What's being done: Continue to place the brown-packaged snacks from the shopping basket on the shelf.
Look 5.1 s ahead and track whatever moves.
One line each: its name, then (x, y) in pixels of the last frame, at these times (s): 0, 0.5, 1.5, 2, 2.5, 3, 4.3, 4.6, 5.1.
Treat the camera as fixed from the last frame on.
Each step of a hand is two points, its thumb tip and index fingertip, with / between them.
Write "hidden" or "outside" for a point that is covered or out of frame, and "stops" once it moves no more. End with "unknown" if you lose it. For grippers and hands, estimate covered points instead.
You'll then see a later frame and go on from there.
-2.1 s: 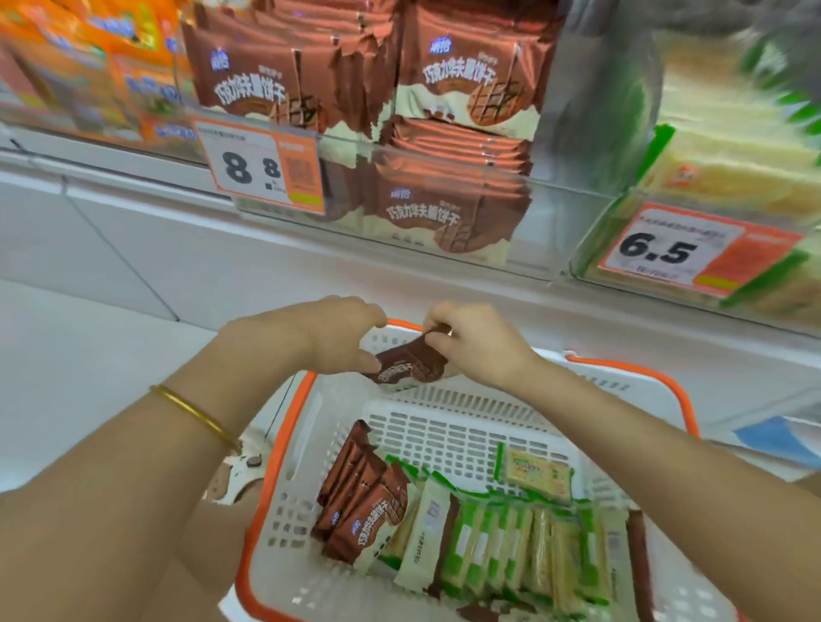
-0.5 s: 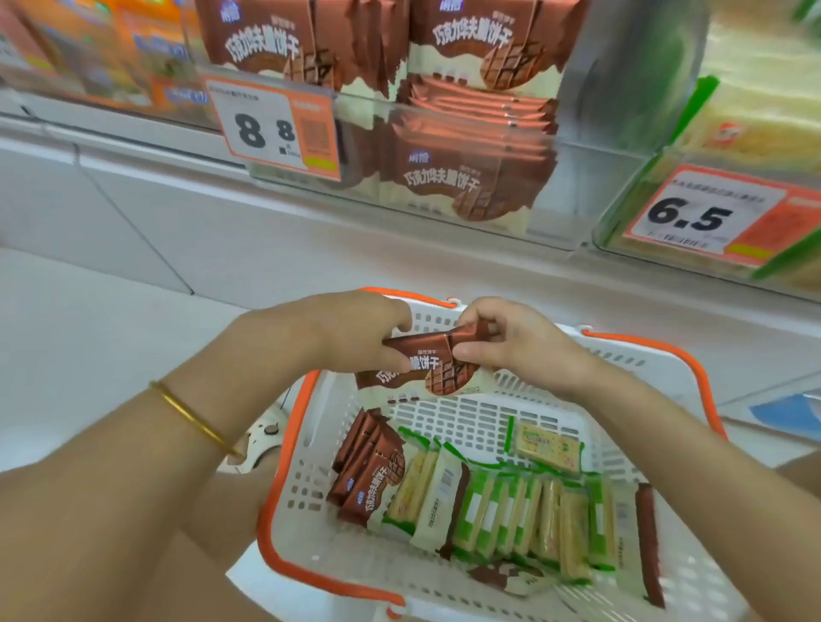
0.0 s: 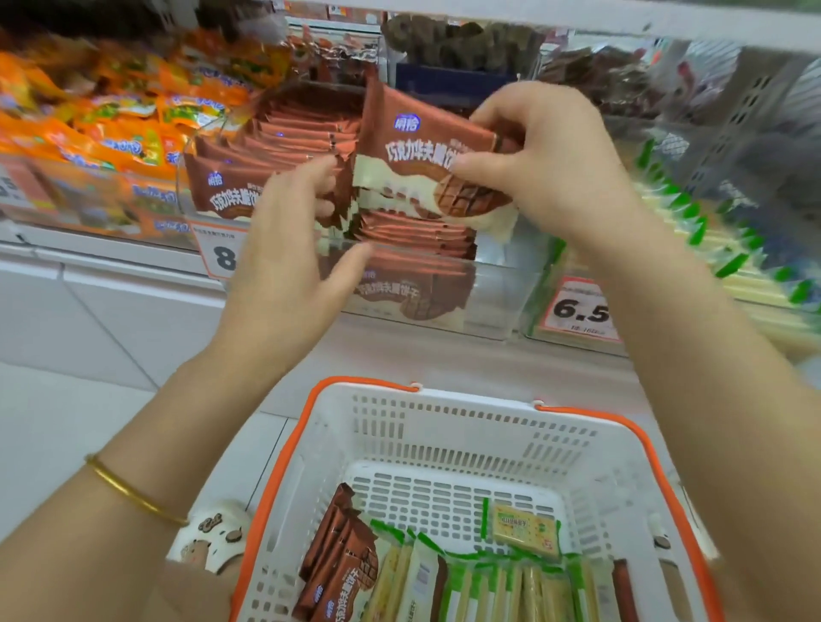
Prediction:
brown chocolate waffle packet: (434, 164) (406, 186) (412, 190) (414, 191) (414, 191) (414, 191) hidden hidden hidden
brown chocolate waffle packet: (423, 583) (423, 583) outside (447, 499) (455, 399) (403, 312) (404, 196) stops
left hand: (365, 245)/(341, 165) (362, 304)/(369, 245) (372, 516)/(377, 491) (419, 446)/(418, 397) (419, 334)/(423, 319) (396, 285)/(413, 268) (401, 296)/(429, 274) (508, 411)/(516, 414) (531, 487)/(539, 481)
right hand: (442, 155)/(456, 134) (413, 173)/(437, 136) (432, 583)/(407, 575) (436, 488)/(453, 481) (468, 385)/(467, 334) (439, 276)/(468, 190) (470, 218)/(486, 176) (602, 429)/(598, 418) (588, 555)/(574, 525)

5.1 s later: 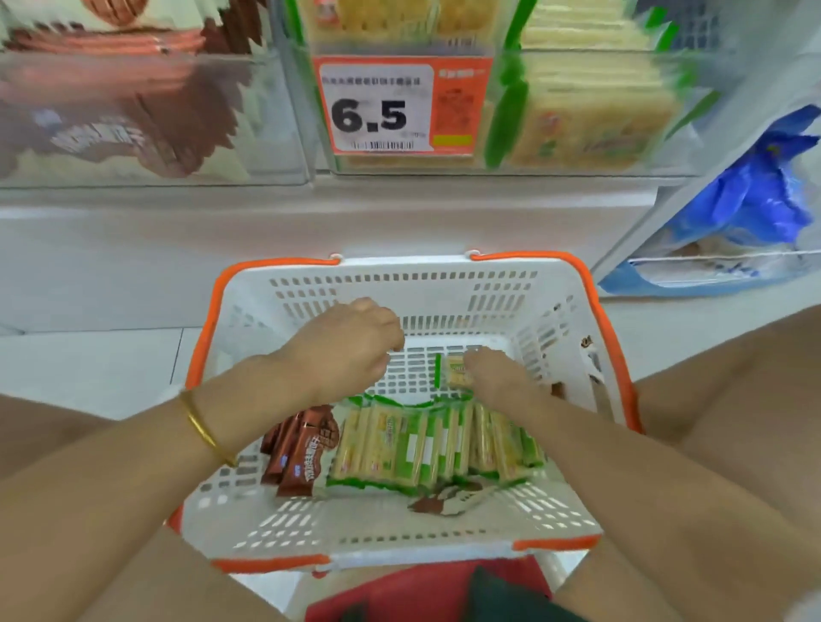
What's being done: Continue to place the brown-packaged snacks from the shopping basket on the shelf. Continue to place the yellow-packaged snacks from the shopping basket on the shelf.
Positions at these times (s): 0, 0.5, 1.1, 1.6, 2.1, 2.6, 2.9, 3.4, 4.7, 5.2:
yellow cracker packet with green ends: (458, 372) (461, 380) (432, 327) (396, 285) outside outside outside outside hidden hidden
left hand: (391, 348)/(406, 340) (391, 369)/(398, 360) (423, 317)/(399, 282) (430, 280)/(443, 261) outside outside outside outside (430, 399)/(454, 375) (430, 394)/(445, 365)
right hand: (484, 388)/(473, 366) (485, 383)/(470, 353) (434, 334)/(422, 314) (468, 256)/(450, 196) outside outside outside outside (518, 405)/(507, 402) (511, 378)/(501, 381)

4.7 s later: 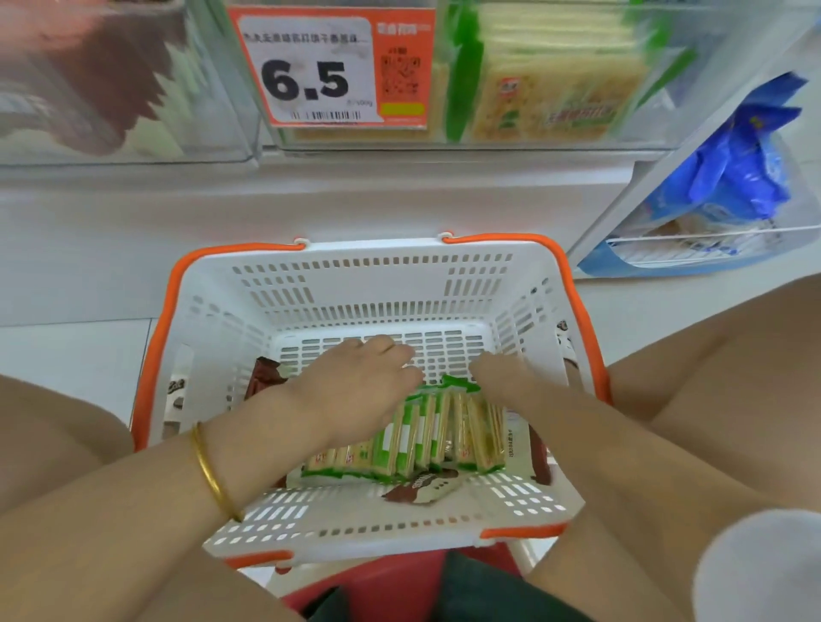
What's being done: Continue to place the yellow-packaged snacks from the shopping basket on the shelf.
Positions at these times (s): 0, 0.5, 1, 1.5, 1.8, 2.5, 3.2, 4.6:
yellow cracker packet with green ends: (496, 430) (493, 418) (418, 318) hidden outside outside outside hidden
left hand: (398, 387)/(424, 362) (398, 382)/(415, 351) (409, 341)/(413, 296) (386, 52)/(438, 5) outside outside outside (385, 377)/(401, 344)
right hand: (496, 388)/(484, 386) (487, 362)/(478, 364) (439, 256)/(442, 252) (543, 101)/(510, 51) outside outside outside (487, 394)/(482, 388)

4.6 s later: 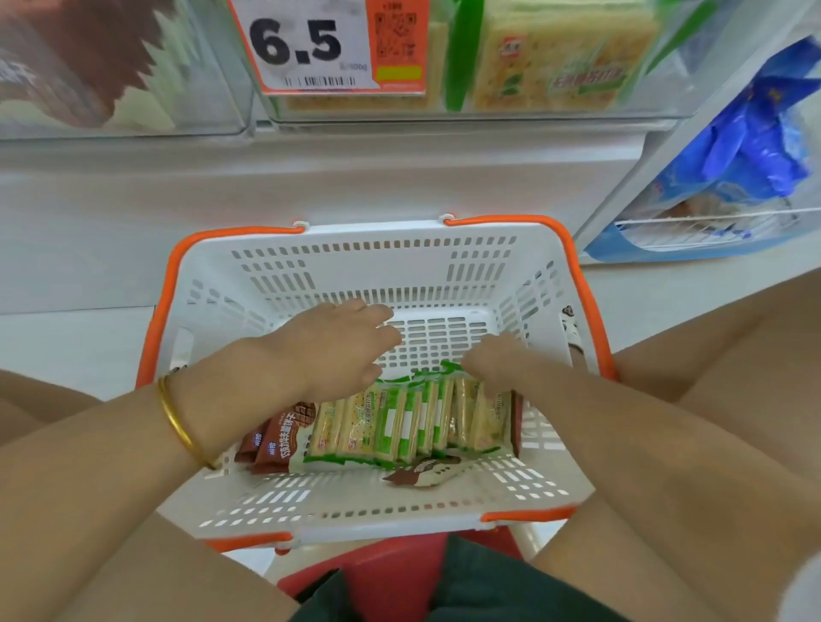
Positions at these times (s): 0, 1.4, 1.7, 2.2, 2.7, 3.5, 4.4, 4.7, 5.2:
yellow cracker packet with green ends: (488, 413) outside outside outside outside outside hidden hidden hidden
yellow cracker packet with green ends: (462, 410) (462, 410) (462, 410) (462, 410) (477, 412) (434, 275) outside outside outside
left hand: (385, 360)/(402, 328) outside outside outside (369, 357)/(383, 334) (407, 285)/(411, 259) outside outside outside
right hand: (491, 380)/(486, 374) outside outside outside (479, 387)/(451, 348) (459, 258)/(461, 238) outside outside outside

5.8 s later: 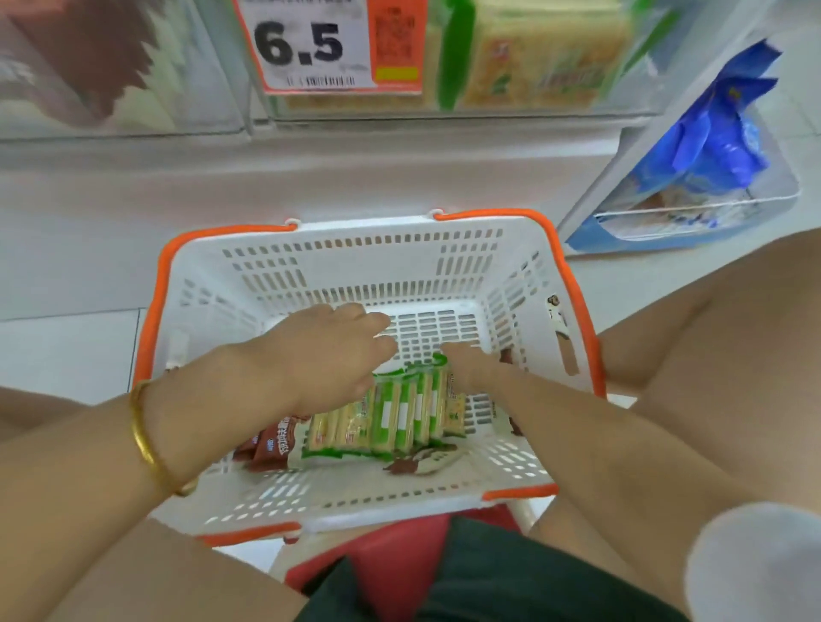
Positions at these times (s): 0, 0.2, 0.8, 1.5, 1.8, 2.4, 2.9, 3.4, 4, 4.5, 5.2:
yellow cracker packet with green ends: (455, 408) (453, 411) (455, 278) outside outside outside outside outside outside outside hidden
yellow cracker packet with green ends: hidden hidden (435, 398) (435, 398) (435, 398) (435, 398) (435, 398) (424, 412) (406, 253) outside outside
left hand: (377, 368)/(393, 339) (380, 369)/(397, 339) (403, 306)/(399, 260) outside outside outside (346, 277)/(342, 261) (362, 368)/(374, 341) (377, 271)/(383, 252) outside outside
right hand: (461, 382)/(441, 342) (463, 384)/(446, 347) (477, 273)/(480, 263) outside outside outside (407, 257)/(412, 252) (423, 386)/(433, 384) (429, 207)/(436, 243) outside outside

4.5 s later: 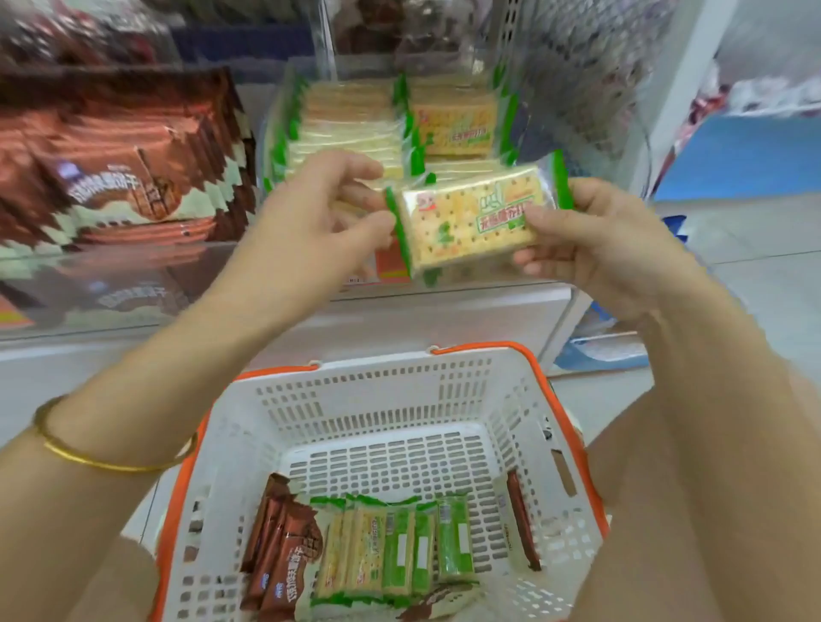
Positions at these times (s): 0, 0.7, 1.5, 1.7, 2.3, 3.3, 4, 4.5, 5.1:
yellow cracker packet with green ends: (480, 215) (461, 122) (463, 132) (463, 132) (463, 132) (463, 132) hidden hidden hidden
yellow cracker packet with green ends: (454, 537) (454, 537) (454, 537) (454, 537) (456, 542) (445, 302) (467, 137) (464, 136) hidden
left hand: (396, 213)/(388, 175) (419, 185)/(402, 155) (407, 193)/(404, 157) (400, 396)/(407, 374) (354, 506)/(365, 484) (397, 277)/(404, 240) (385, 236)/(395, 171) (369, 231)/(389, 184) (301, 482)/(314, 452)
right hand: (524, 209)/(516, 201) (484, 120)/(509, 116) (501, 115)/(529, 93) (429, 351)/(434, 347) (451, 517)/(459, 499) (489, 278)/(498, 268) (485, 125)/(520, 118) (506, 119)/(550, 97) (411, 527)/(418, 490)

